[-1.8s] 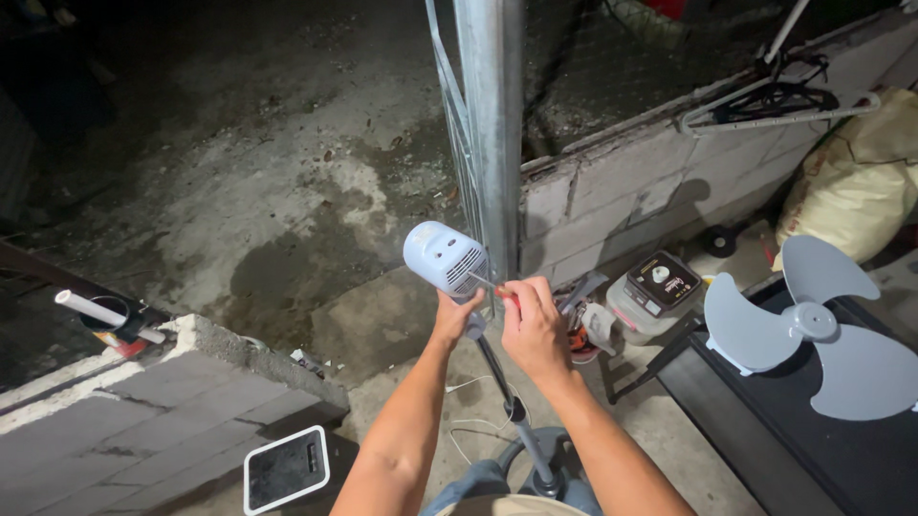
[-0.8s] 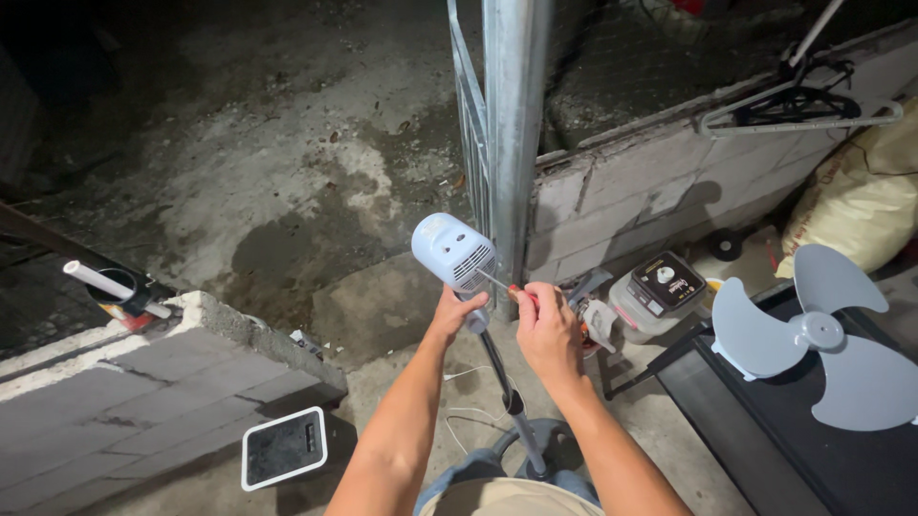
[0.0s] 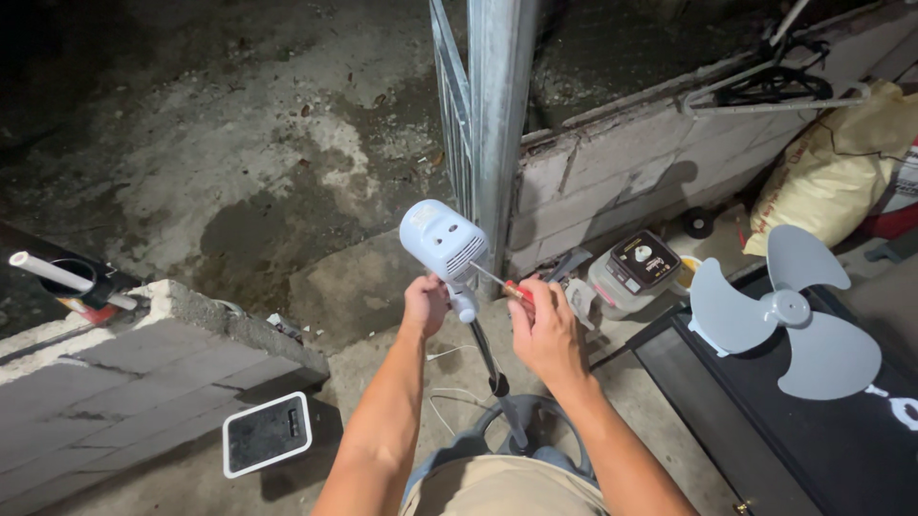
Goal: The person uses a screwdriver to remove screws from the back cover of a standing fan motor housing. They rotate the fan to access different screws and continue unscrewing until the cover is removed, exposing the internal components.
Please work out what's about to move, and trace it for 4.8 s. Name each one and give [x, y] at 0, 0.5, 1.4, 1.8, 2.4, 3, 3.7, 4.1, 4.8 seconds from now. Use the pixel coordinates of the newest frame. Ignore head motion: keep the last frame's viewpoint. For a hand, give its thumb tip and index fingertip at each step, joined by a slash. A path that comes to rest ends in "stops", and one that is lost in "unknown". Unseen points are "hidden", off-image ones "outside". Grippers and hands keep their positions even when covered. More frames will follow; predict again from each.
red-handled screwdriver: [511, 288] [512, 303] [516, 318] [522, 324] [551, 360] [557, 399] [561, 408] [560, 413] [555, 421]
pale blue motor cover: [442, 239] [446, 252] [444, 264] [446, 266] [461, 281] [464, 313] [466, 321] [462, 334] [460, 330]
standing fan body with motor, pole and round base: [489, 363] [486, 373] [483, 382] [486, 386] [476, 397] [462, 391] [488, 409] [485, 416] [491, 402]
left hand: [434, 276]/[457, 267] [414, 263]/[447, 264] [416, 278]/[444, 278] [419, 281]/[445, 281] [431, 300]/[452, 292] [429, 334]/[445, 313] [456, 322]/[418, 311] [461, 315]/[420, 318] [462, 313]/[418, 310]
right hand: [516, 301]/[525, 286] [520, 317]/[524, 303] [535, 327]/[537, 314] [539, 330]/[539, 321] [558, 372]/[561, 359] [564, 413]/[563, 402] [568, 424]/[570, 404] [571, 428]/[568, 410] [560, 435]/[562, 416]

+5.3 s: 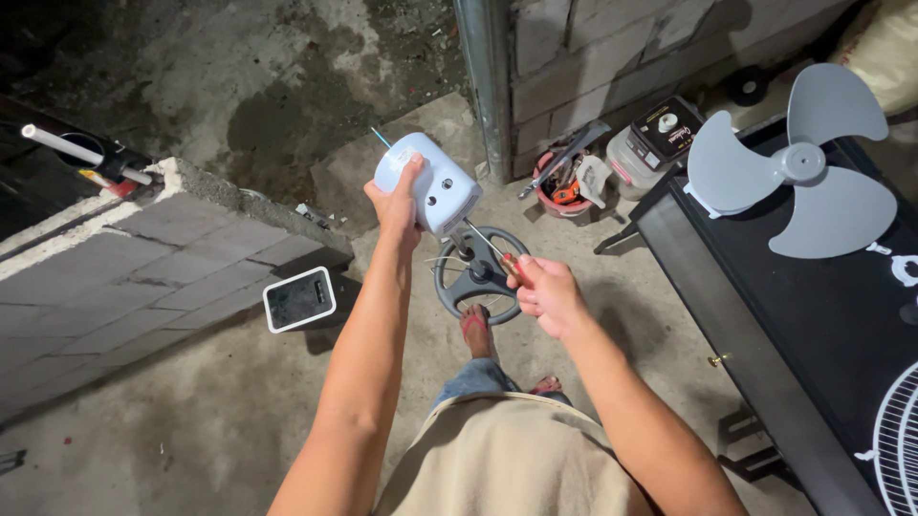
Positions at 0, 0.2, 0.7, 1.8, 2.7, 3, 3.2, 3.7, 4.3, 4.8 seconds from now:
standing fan body with motor, pole and round base: [468, 255] [470, 257] [472, 260] [469, 260] [458, 265] [461, 264] [457, 265] [454, 266] stops
left hand: [417, 160]/[389, 171] [418, 159]/[389, 169] [414, 161]/[409, 163] stops

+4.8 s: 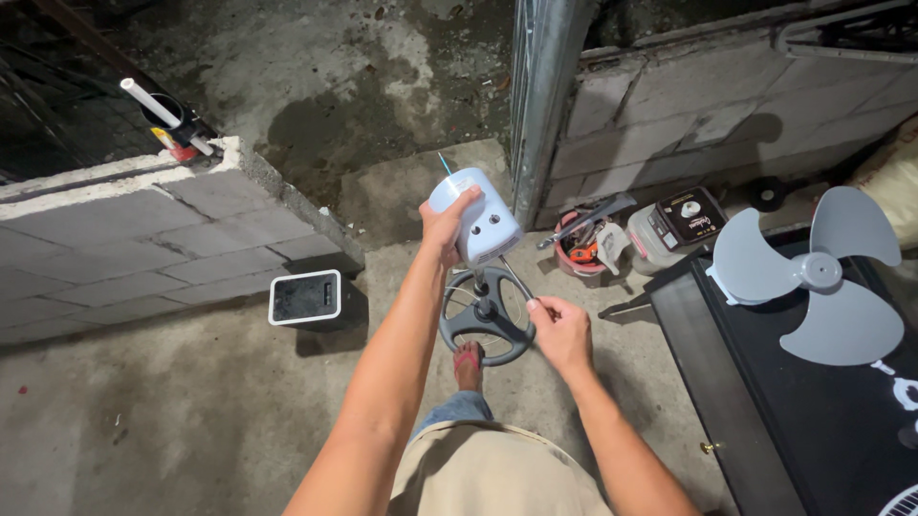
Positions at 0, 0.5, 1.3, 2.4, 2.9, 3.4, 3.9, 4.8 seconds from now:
red-handled screwdriver: [534, 300] [530, 305] [537, 320] [531, 310] stops
left hand: [476, 189]/[468, 187] [478, 194]/[468, 191] [482, 214]/[444, 207] [478, 196]/[444, 199] stops
right hand: [533, 302]/[534, 305] [531, 310]/[524, 317] [532, 328]/[535, 323] [525, 317]/[535, 311] [530, 309]/[527, 316] [533, 304]/[522, 319] [526, 310]/[522, 323] [522, 314]/[526, 318]

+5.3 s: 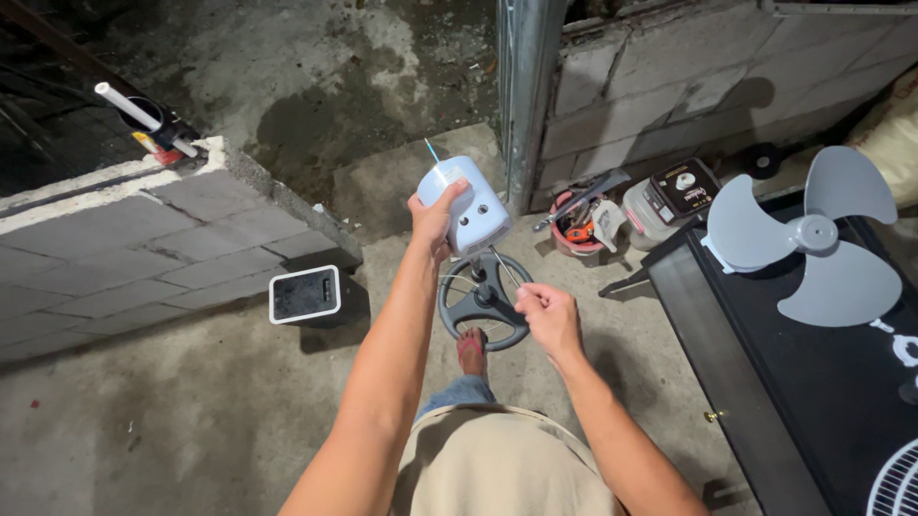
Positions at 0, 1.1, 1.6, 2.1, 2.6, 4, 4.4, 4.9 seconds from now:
left hand: [464, 183]/[432, 185] [464, 183]/[434, 187] [459, 171]/[430, 168] [458, 163]/[431, 163] [452, 164]/[434, 163] [453, 174]/[430, 171] [455, 173]/[432, 173] unknown
right hand: [519, 293]/[517, 292] [511, 296]/[517, 286] [507, 295]/[515, 284] [502, 290]/[507, 285] [509, 278]/[505, 290] [515, 281]/[505, 293] [509, 284]/[500, 296] [515, 277]/[505, 293]

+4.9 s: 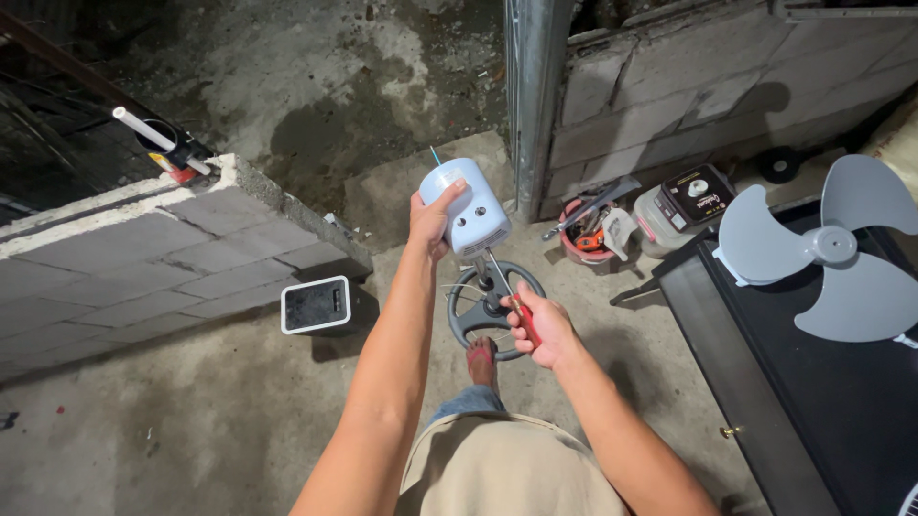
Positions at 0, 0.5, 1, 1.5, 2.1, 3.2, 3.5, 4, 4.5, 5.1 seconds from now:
red-handled screwdriver: [514, 298] [516, 294] [520, 293] [521, 292] [535, 283] [536, 292] [540, 296] [543, 301] [547, 315] [557, 314]
pale blue motor cover: [461, 205] [461, 206] [466, 204] [469, 203] [471, 205] [467, 211] [471, 212] stops
standing fan body with motor, pole and round base: [486, 283] [487, 283] [490, 281] [494, 282] [499, 280] [499, 282] [500, 284] [500, 284] [503, 288] [502, 292]
right hand: [520, 288]/[511, 304] [524, 285]/[514, 301] [511, 297]/[511, 302] [521, 292]/[523, 298] [536, 287]/[539, 291] [541, 295]/[536, 293] [539, 303]/[544, 290] [538, 311]/[548, 292] [544, 325]/[551, 303] [550, 319]/[555, 299]

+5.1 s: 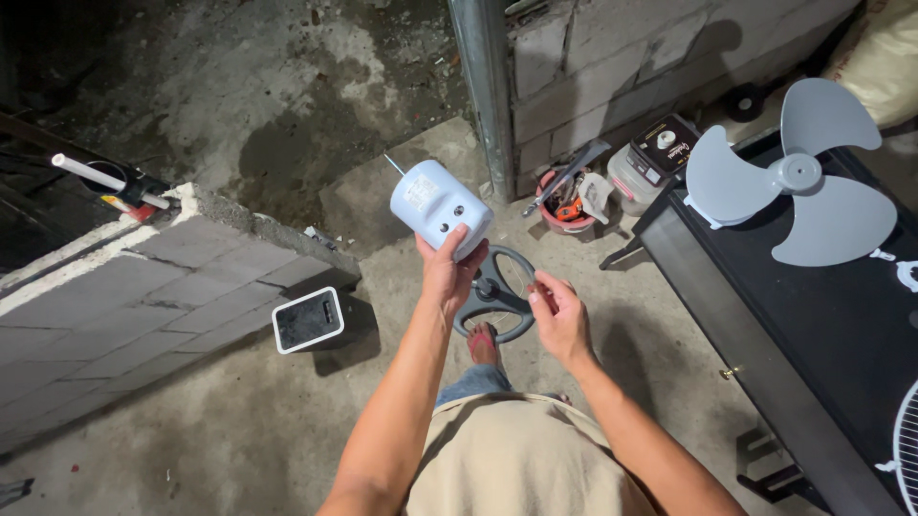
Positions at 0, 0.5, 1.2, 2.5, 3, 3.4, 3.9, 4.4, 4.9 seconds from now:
red-handled screwdriver: [539, 290] [506, 248] [509, 220] [535, 300] [540, 329] [541, 353] [542, 361] [584, 353] [572, 365]
pale blue motor cover: [440, 208] [443, 206] [447, 209] [507, 236] [514, 262] [512, 286] [499, 294] [499, 285] [495, 270]
standing fan body with motor, pole and round base: [480, 277] [478, 274] [477, 275] [438, 295] stops
right hand: [533, 296]/[535, 276] [486, 221]/[489, 222] [513, 212]/[483, 214] [547, 247]/[535, 252] [553, 278]/[537, 277] [556, 304]/[540, 301] [561, 315]/[534, 313] [581, 352]/[572, 331] [563, 370]/[563, 341]

